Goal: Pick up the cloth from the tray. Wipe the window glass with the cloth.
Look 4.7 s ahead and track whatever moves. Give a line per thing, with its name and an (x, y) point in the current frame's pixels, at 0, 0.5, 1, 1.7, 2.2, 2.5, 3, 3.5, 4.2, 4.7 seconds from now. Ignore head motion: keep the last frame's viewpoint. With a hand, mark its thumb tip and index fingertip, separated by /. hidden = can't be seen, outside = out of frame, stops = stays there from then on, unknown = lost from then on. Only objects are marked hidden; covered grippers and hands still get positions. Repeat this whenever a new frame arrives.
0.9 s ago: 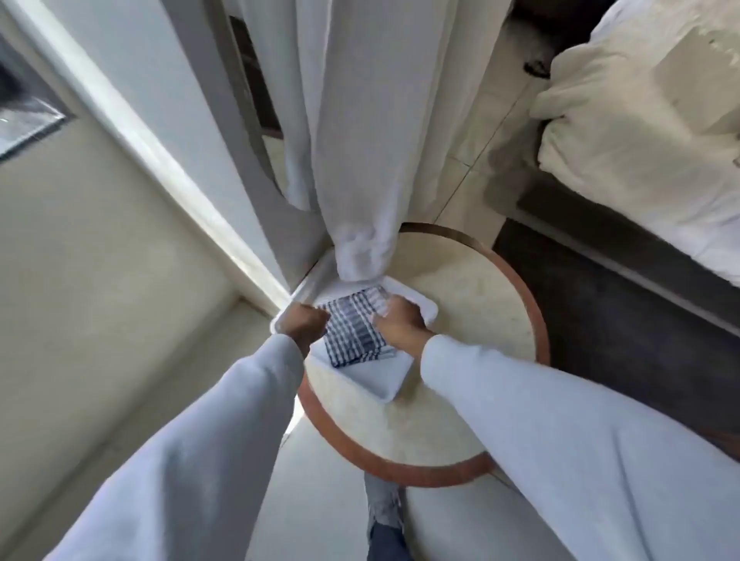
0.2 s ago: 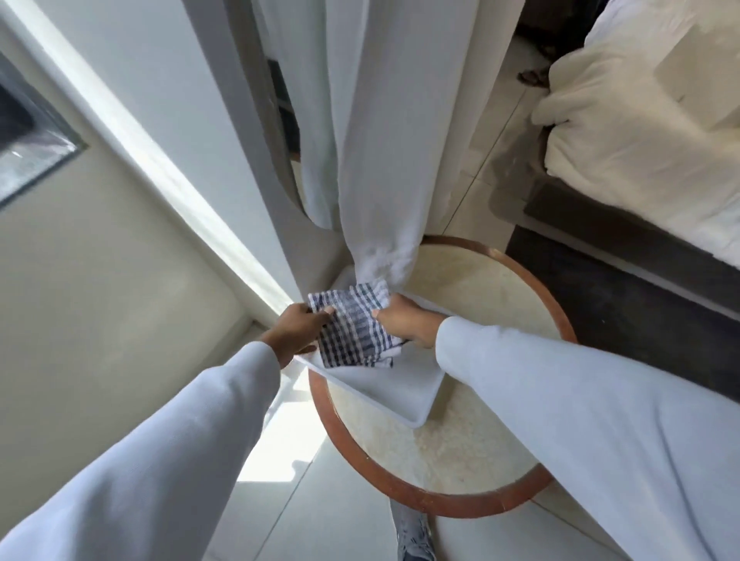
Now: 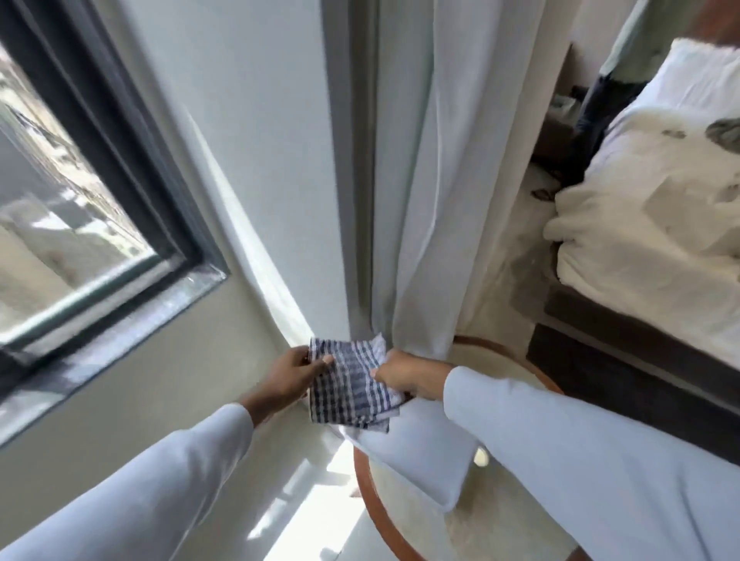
checkered cloth: (350, 383) outside hidden hidden hidden hidden hidden outside outside outside
right hand: (377, 374)/(379, 378) outside unknown

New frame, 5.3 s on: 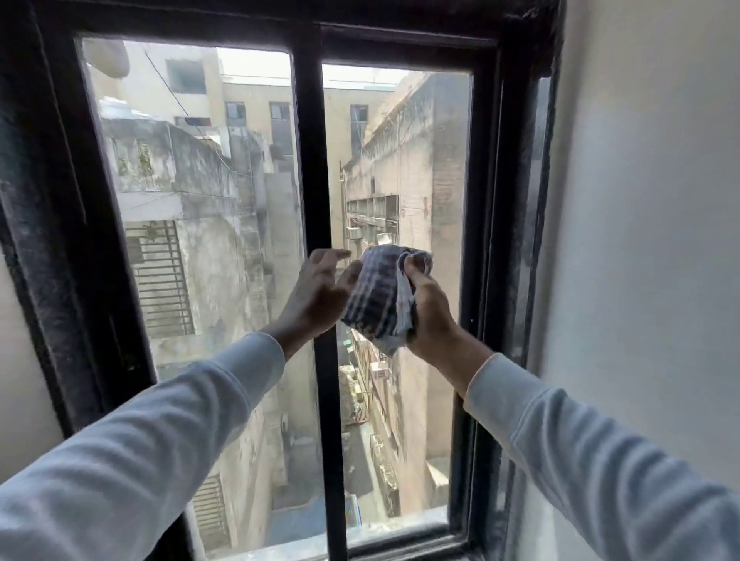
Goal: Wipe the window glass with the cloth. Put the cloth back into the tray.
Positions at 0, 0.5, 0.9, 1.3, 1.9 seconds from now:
checkered cloth: (383, 294) (363, 317) (492, 473) outside outside
left hand: (360, 260)/(352, 258) (322, 261)/(321, 285) (450, 416)/(446, 435) outside outside
right hand: (406, 261)/(380, 265) (403, 310)/(392, 302) (556, 456)/(538, 454) outside outside

